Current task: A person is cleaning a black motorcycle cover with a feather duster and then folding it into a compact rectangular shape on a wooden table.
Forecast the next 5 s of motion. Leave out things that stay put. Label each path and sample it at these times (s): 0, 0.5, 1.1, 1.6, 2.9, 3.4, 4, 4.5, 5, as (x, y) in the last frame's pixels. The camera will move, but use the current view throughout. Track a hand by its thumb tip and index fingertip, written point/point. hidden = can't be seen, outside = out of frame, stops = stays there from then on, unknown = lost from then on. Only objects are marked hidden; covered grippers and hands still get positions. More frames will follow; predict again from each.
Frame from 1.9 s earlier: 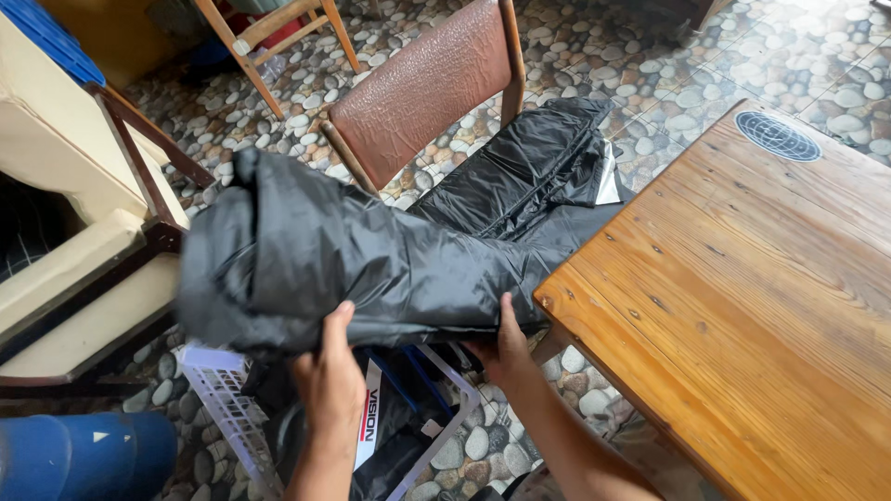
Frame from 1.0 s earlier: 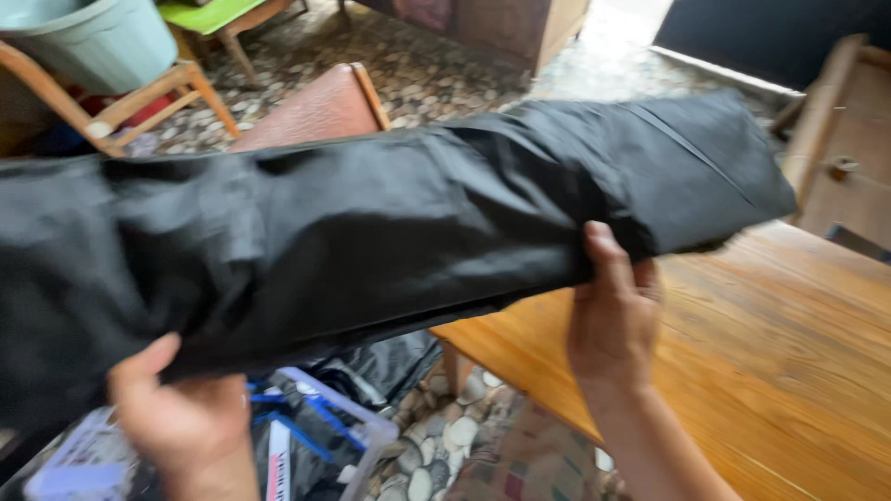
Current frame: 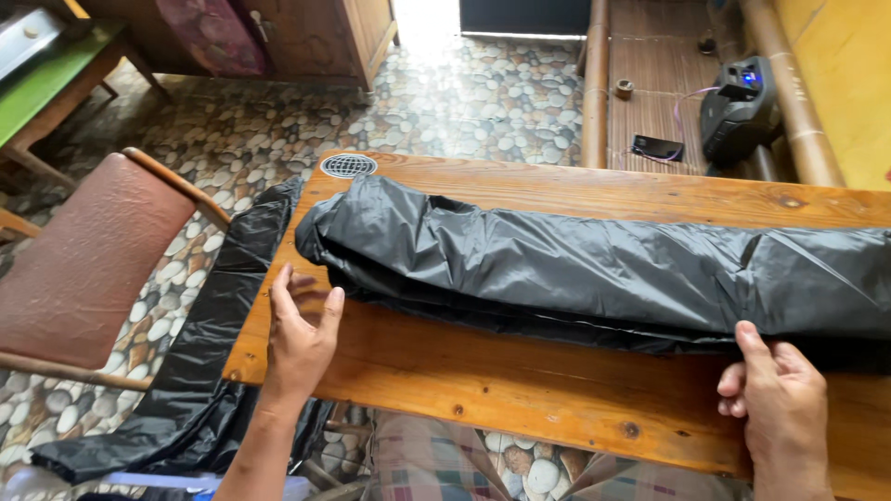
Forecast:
black motorcycle cover: (599, 278) (590, 272) (588, 260) (597, 258) (588, 265) (621, 247) stops
feather duster: (886, 144) (886, 144) (886, 144) (886, 144) (886, 144) (886, 144) (526, 220) (761, 253) (817, 288)
left hand: (337, 295)/(296, 266) (367, 298)/(336, 223) (396, 277)/(408, 238) (447, 282)/(453, 232) (426, 304)/(397, 225) (452, 292)/(410, 215) (444, 290)/(393, 212) stops
right hand: (740, 324)/(761, 371) (783, 353)/(805, 341) (721, 351)/(712, 293) (696, 332)/(685, 279) (837, 291)/(881, 282) unknown

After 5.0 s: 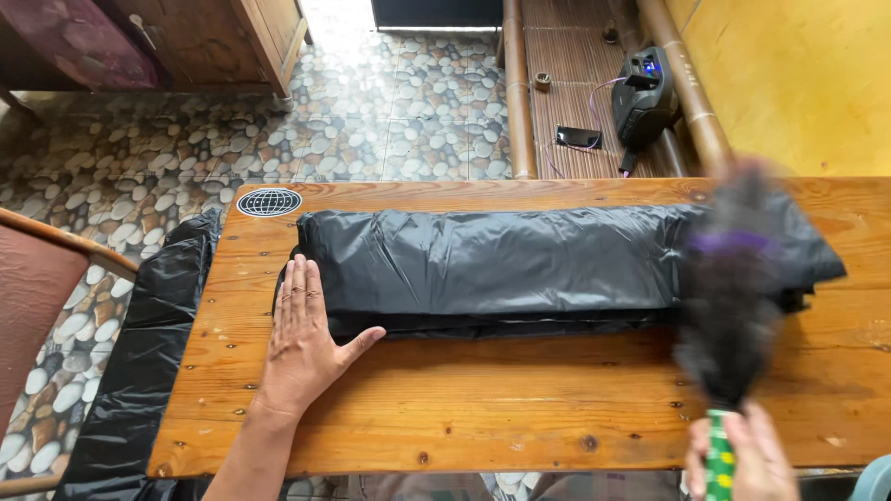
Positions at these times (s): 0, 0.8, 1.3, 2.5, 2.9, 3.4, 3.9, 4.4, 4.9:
black motorcycle cover: (550, 269) (550, 269) (550, 269) (550, 269) (551, 264) (546, 317) (529, 289) (533, 270) (523, 266)
feather duster: (729, 299) (624, 292) (716, 288) (529, 314) (678, 280) (788, 258) (675, 265) (689, 284) (686, 271)
left hand: (380, 332)/(309, 262) (380, 335)/(314, 260) (403, 342)/(398, 276) (438, 328)/(425, 270) (410, 282)/(402, 282) (395, 288)/(386, 289) (388, 184)/(371, 182) (369, 230)/(368, 199) (282, 216)/(290, 227)
right hand: (719, 418)/(719, 406) (619, 422)/(618, 396) (697, 407)/(693, 413) (609, 457)/(601, 416) (697, 432)/(688, 393) (754, 462)/(741, 429) (668, 473)/(676, 417) (700, 416)/(703, 391) (692, 409)/(698, 382)

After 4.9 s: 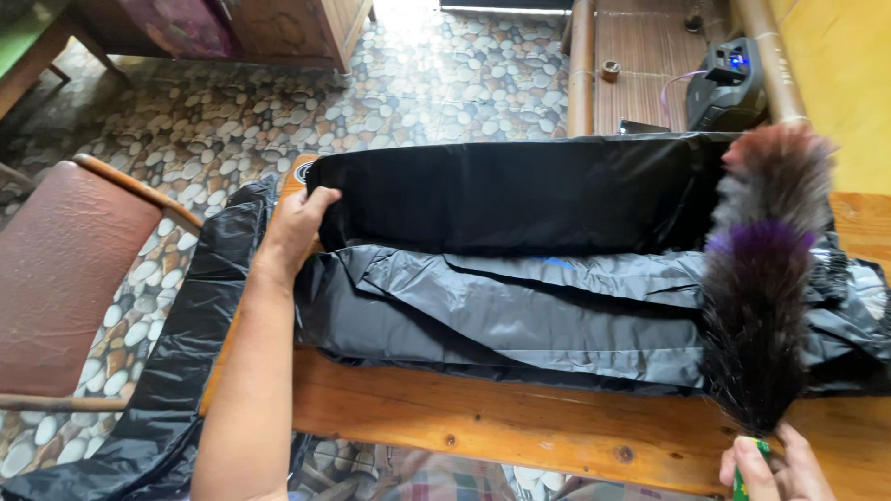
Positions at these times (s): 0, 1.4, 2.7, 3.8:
black motorcycle cover: (571, 264) (580, 272) (593, 280) (614, 278)
feather duster: (760, 289) (473, 242) (452, 323) (540, 322)
left hand: (337, 188)/(343, 201) (386, 221)/(376, 184) (410, 228)/(389, 186) (419, 231)/(401, 190)
right hand: (742, 439)/(752, 410) (537, 420)/(544, 353) (531, 467)/(517, 417) (635, 463)/(636, 413)

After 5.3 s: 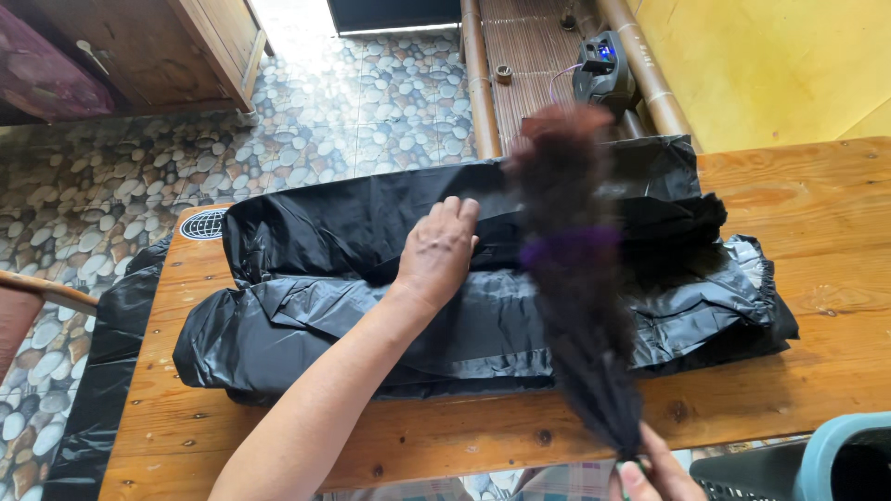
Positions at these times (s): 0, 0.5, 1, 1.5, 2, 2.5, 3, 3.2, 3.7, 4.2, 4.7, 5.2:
black motorcycle cover: (494, 278) (498, 277) (443, 282) (443, 282) (443, 282) (443, 282) (454, 282) (452, 285) (469, 277) (442, 295) stops
feather duster: (578, 285) (589, 290) (505, 308) (529, 284) (505, 294) (786, 293) (809, 342) (808, 348) (679, 271) (671, 276) (590, 288) (382, 360)
left hand: (468, 235)/(468, 216) (481, 252)/(476, 242) (435, 308)/(423, 290) (290, 296)/(268, 262) (279, 297)/(260, 262) (413, 378)/(417, 329) (433, 322)/(414, 338) (420, 237)/(408, 243) (452, 239)/(449, 196) (457, 261)/(439, 215) (413, 266)/(392, 215) (308, 300)/(284, 254)
right hand: (631, 473)/(637, 416) (630, 459)/(627, 417) (579, 455)/(575, 408) (522, 434)/(534, 376) (574, 420)/(578, 381) (757, 423)/(755, 430) (774, 431)/(751, 437) (759, 433)/(765, 392) (661, 450)/(663, 406) (698, 417)/(709, 400) (642, 435)/(651, 392) (518, 489)/(509, 434)

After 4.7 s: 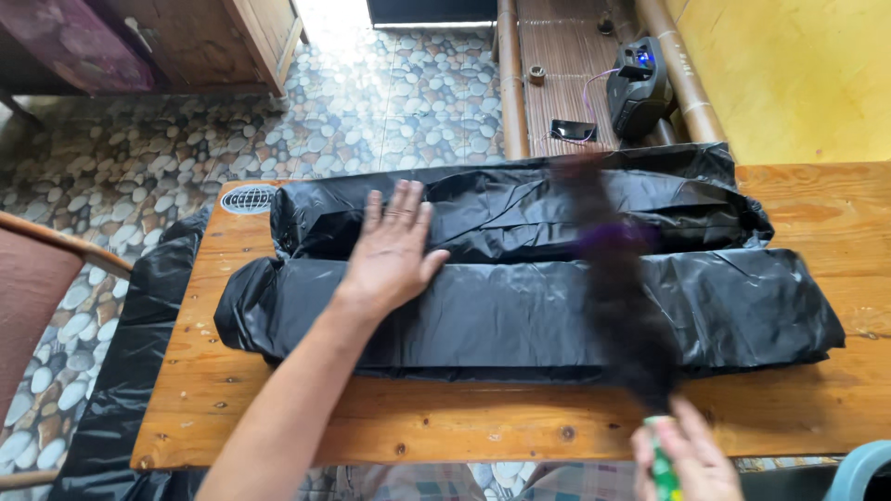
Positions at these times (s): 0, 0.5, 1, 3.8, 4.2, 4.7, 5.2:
black motorcycle cover: (522, 264) (522, 264) (522, 264) (522, 264) (522, 264) (518, 281) (516, 283)
feather duster: (620, 289) (407, 342) (544, 301) hidden (755, 239) (788, 170) (789, 139)
left hand: (445, 252)/(428, 201) (342, 277)/(321, 230) (342, 276)/(324, 235) (355, 365)/(355, 310) (394, 370)/(389, 314) (372, 343)/(387, 322) (369, 293)/(360, 275)
right hand: (662, 439)/(674, 398) (534, 480)/(526, 426) (675, 451)/(671, 415) unknown

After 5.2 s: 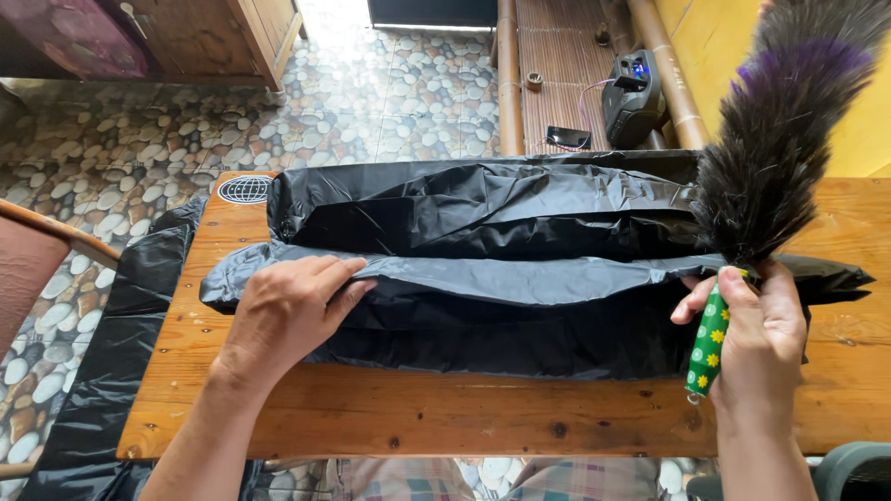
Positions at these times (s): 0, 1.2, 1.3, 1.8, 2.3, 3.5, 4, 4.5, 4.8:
black motorcycle cover: (522, 264) (507, 238) (502, 238) (493, 239) (493, 240) (491, 217) (492, 228) stops
feather duster: (774, 146) (706, 121) (704, 117) (730, 178) (728, 178) hidden (555, 333) (588, 296) (560, 296)
left hand: (368, 284)/(360, 266) (361, 257)/(344, 255) (361, 252)/(336, 257) (312, 342)/(303, 270) (295, 288)/(286, 275) (293, 294)/(296, 273) (346, 280)/(326, 237) (357, 306)/(341, 249) (352, 308)/(341, 251)
right hand: (728, 272)/(728, 260) (667, 232)/(676, 212) (666, 231)/(679, 212) (705, 252)/(712, 250) (702, 260)/(706, 260) unknown

